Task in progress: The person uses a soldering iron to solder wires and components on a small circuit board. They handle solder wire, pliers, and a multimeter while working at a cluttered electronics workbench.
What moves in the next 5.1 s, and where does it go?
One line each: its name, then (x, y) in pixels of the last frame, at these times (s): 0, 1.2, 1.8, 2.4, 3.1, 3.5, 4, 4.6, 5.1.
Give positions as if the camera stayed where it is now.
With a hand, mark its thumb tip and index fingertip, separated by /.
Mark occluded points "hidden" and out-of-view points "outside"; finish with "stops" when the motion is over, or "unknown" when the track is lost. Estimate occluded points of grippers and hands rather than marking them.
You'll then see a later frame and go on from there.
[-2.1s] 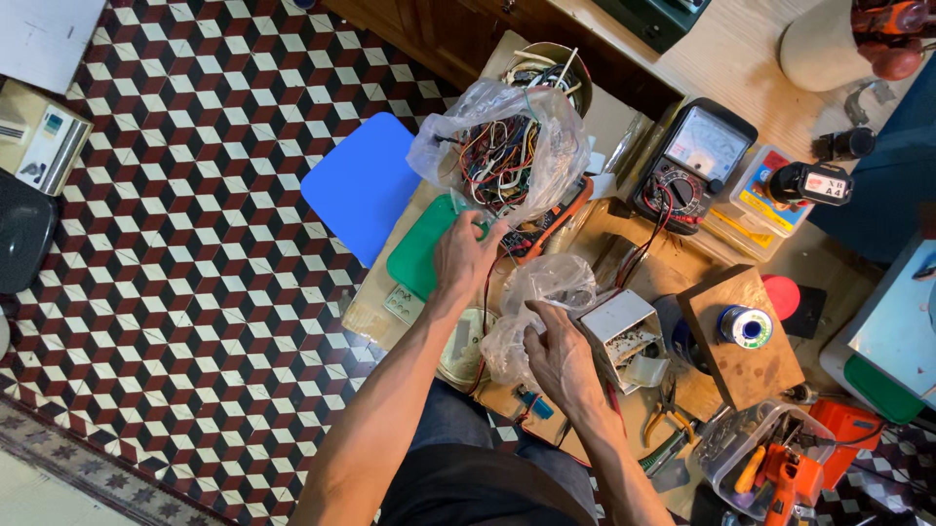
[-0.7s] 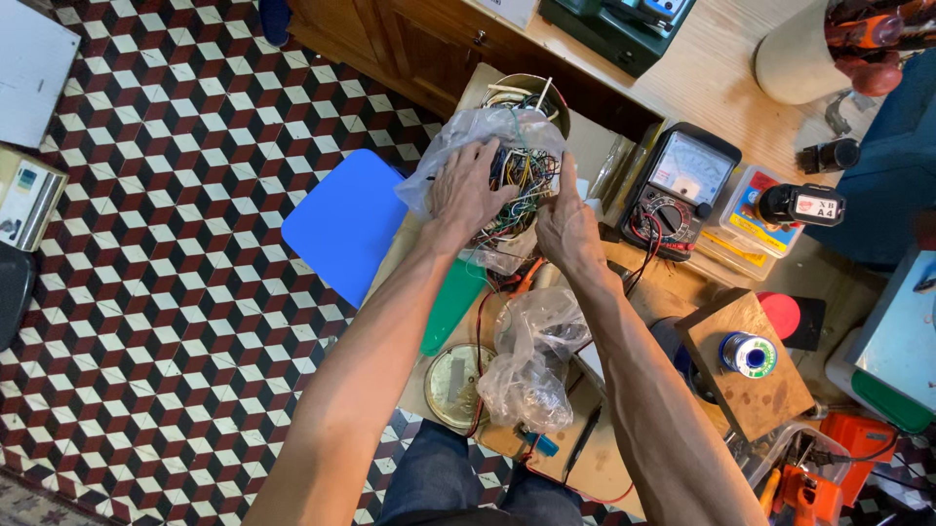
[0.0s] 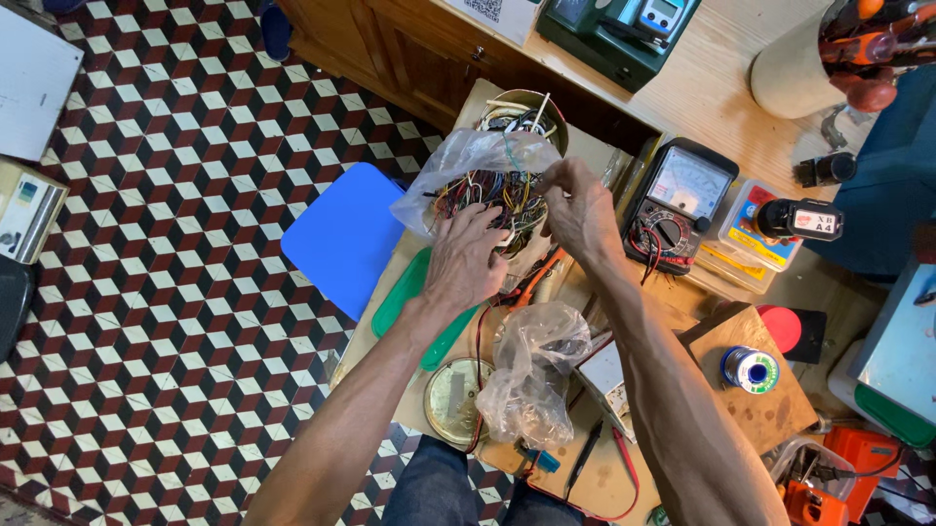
thin green wire: (513, 150) hidden hidden (499, 319) (542, 379) (620, 436) (669, 480) (672, 414) (697, 415)
left hand: (495, 256)/(503, 235) (529, 256)/(528, 241) (466, 272)/(465, 254) (490, 315)/(480, 306) (558, 430)/(558, 435) outside outside (711, 457)/(703, 447) (706, 469)/(705, 451)
right hand: (552, 187)/(545, 178) (513, 291)/(513, 277) (544, 258)/(531, 230) (515, 360)/(515, 339) (588, 424)/(542, 410) outside outside (643, 461)/(657, 457) (598, 468)/(612, 467)

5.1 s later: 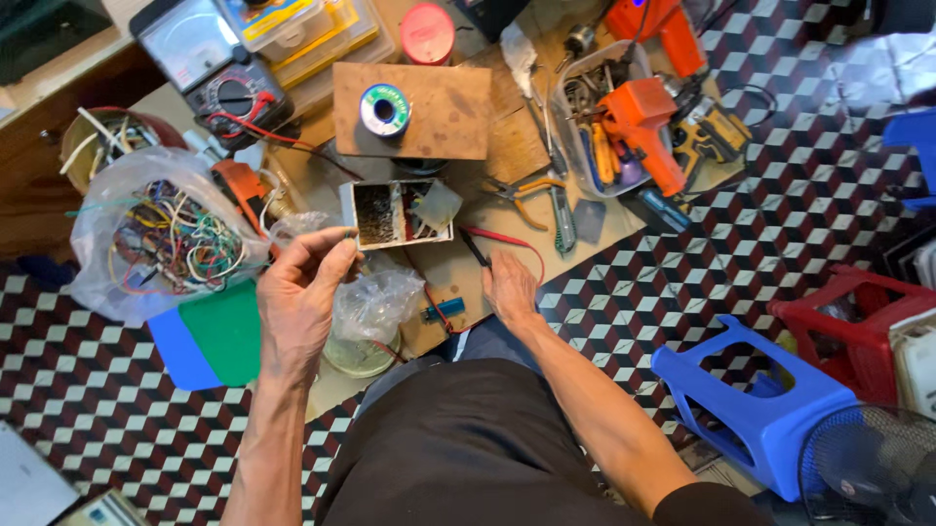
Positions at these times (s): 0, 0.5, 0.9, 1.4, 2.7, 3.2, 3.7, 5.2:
thin green wire: (271, 238) (301, 228) hidden hidden (321, 238) (321, 232) (308, 241) (265, 224)
knife with orange handle: (601, 149) (601, 149) (601, 149) (601, 149) (601, 149) (588, 145) (597, 228) (416, 198)
left hand: (348, 250)/(352, 233) (404, 211)/(407, 205) (399, 185)/(388, 180) (397, 161)/(400, 163) (405, 228)/(398, 220) (408, 222)/(402, 215) (402, 221)/(402, 217) (363, 178)/(361, 178)
right hand: (484, 271)/(493, 259) (614, 217)/(622, 208) (651, 133)/(665, 107) (703, 33)/(705, 22) (503, 213)/(501, 190) (581, 166)/(593, 147) (632, 285)/(612, 262) (395, 194)/(382, 167)

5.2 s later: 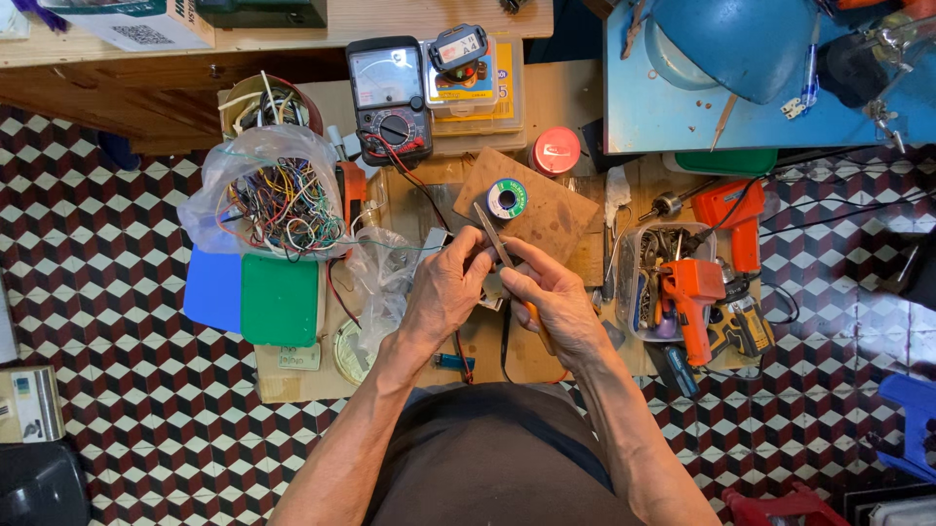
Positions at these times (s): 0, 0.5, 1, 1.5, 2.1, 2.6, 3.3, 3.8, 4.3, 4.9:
knife with orange handle: (515, 278) (517, 276) (516, 278) (515, 276) (522, 270) (639, 293) (518, 271) (521, 281) (515, 273) (622, 315)
left hand: (491, 251)/(487, 247) (493, 250)/(488, 248) (486, 249)/(485, 249) (483, 253)/(482, 253) (501, 268)/(496, 262) (511, 269)/(508, 264) (511, 259)/(502, 258) (502, 255)/(510, 266) (494, 264)/(492, 263) (495, 255)/(500, 255)
right hand: (511, 275)/(503, 243) (511, 271)/(507, 243) (511, 269)/(502, 237) (510, 269)/(503, 248) (532, 278)/(522, 262) (649, 294)/(647, 274) (524, 276)/(518, 249) (522, 276)/(510, 250) (515, 275)/(515, 255) (628, 303)/(611, 305)

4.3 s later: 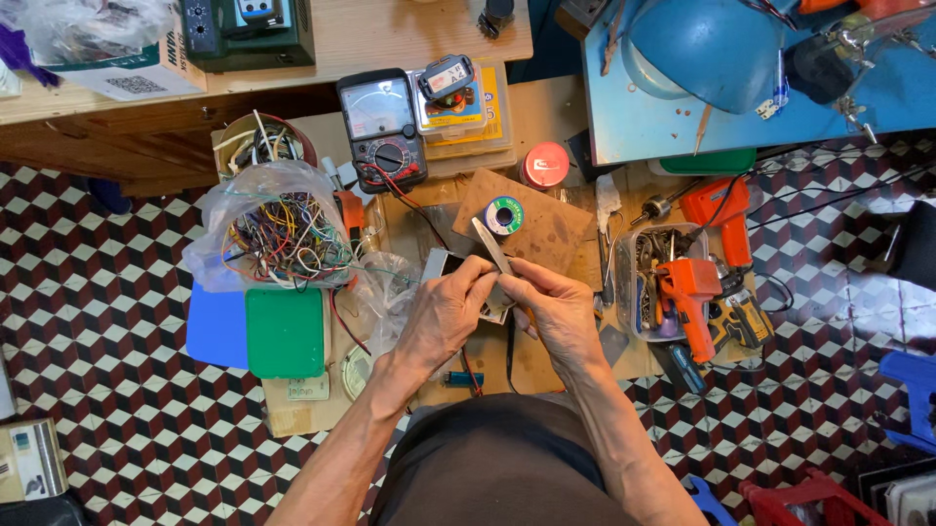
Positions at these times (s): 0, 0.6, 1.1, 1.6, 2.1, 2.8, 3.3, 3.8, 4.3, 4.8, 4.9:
thin green wire: (395, 272) (393, 265) (414, 248) (413, 240) (405, 257) (395, 262) (264, 244) (298, 295) (306, 290) (404, 255) (406, 250)
knife with orange handle: (510, 281) (619, 313) (544, 320) stops
orange soldering gun: (689, 291) (689, 291) (689, 291) (693, 270) (797, 294) (714, 226) (556, 290) (496, 270) (502, 278) (641, 304) (635, 297)
left hand: (490, 274)/(488, 273) (491, 265)/(496, 264) (530, 239)/(525, 239) (528, 239)/(522, 242) (542, 245)/(535, 247) (525, 240)/(519, 239) (305, 262)/(311, 258) (363, 302)/(369, 299) (381, 293)/(384, 291) (512, 252)/(508, 248) (513, 246)/(507, 242)
right hand: (512, 282)/(510, 263) (623, 301)/(607, 305) (689, 309)/(730, 289) (662, 306)/(714, 294) (783, 325)/(741, 336) (643, 257)/(654, 234) (530, 325)/(556, 312) (481, 303)/(488, 292) (486, 312)/(493, 297) (588, 325)/(593, 318) (583, 317)/(587, 312)

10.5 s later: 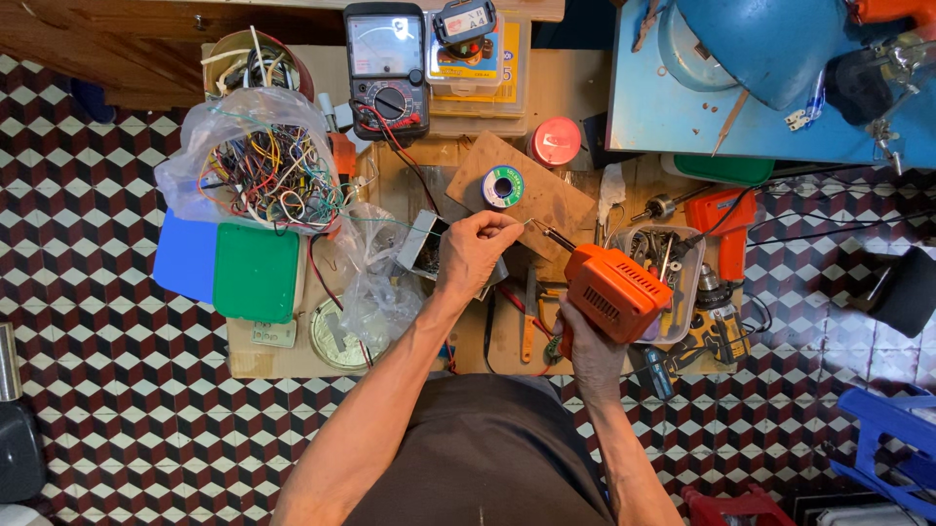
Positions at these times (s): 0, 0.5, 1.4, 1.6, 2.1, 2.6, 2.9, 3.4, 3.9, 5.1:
orange soldering gun: (616, 294) (620, 295) (614, 294) (617, 294) (615, 294) (621, 295) (613, 292) (617, 292) (635, 296) (641, 300)
right hand: (564, 306)/(566, 301) (568, 306)/(570, 299) (563, 305)/(565, 301) (565, 306)/(567, 301) (564, 307)/(567, 300) (568, 307)/(573, 297) (562, 305)/(567, 297) (563, 303)/(567, 296) (579, 304)/(584, 293) (582, 309)/(586, 297)

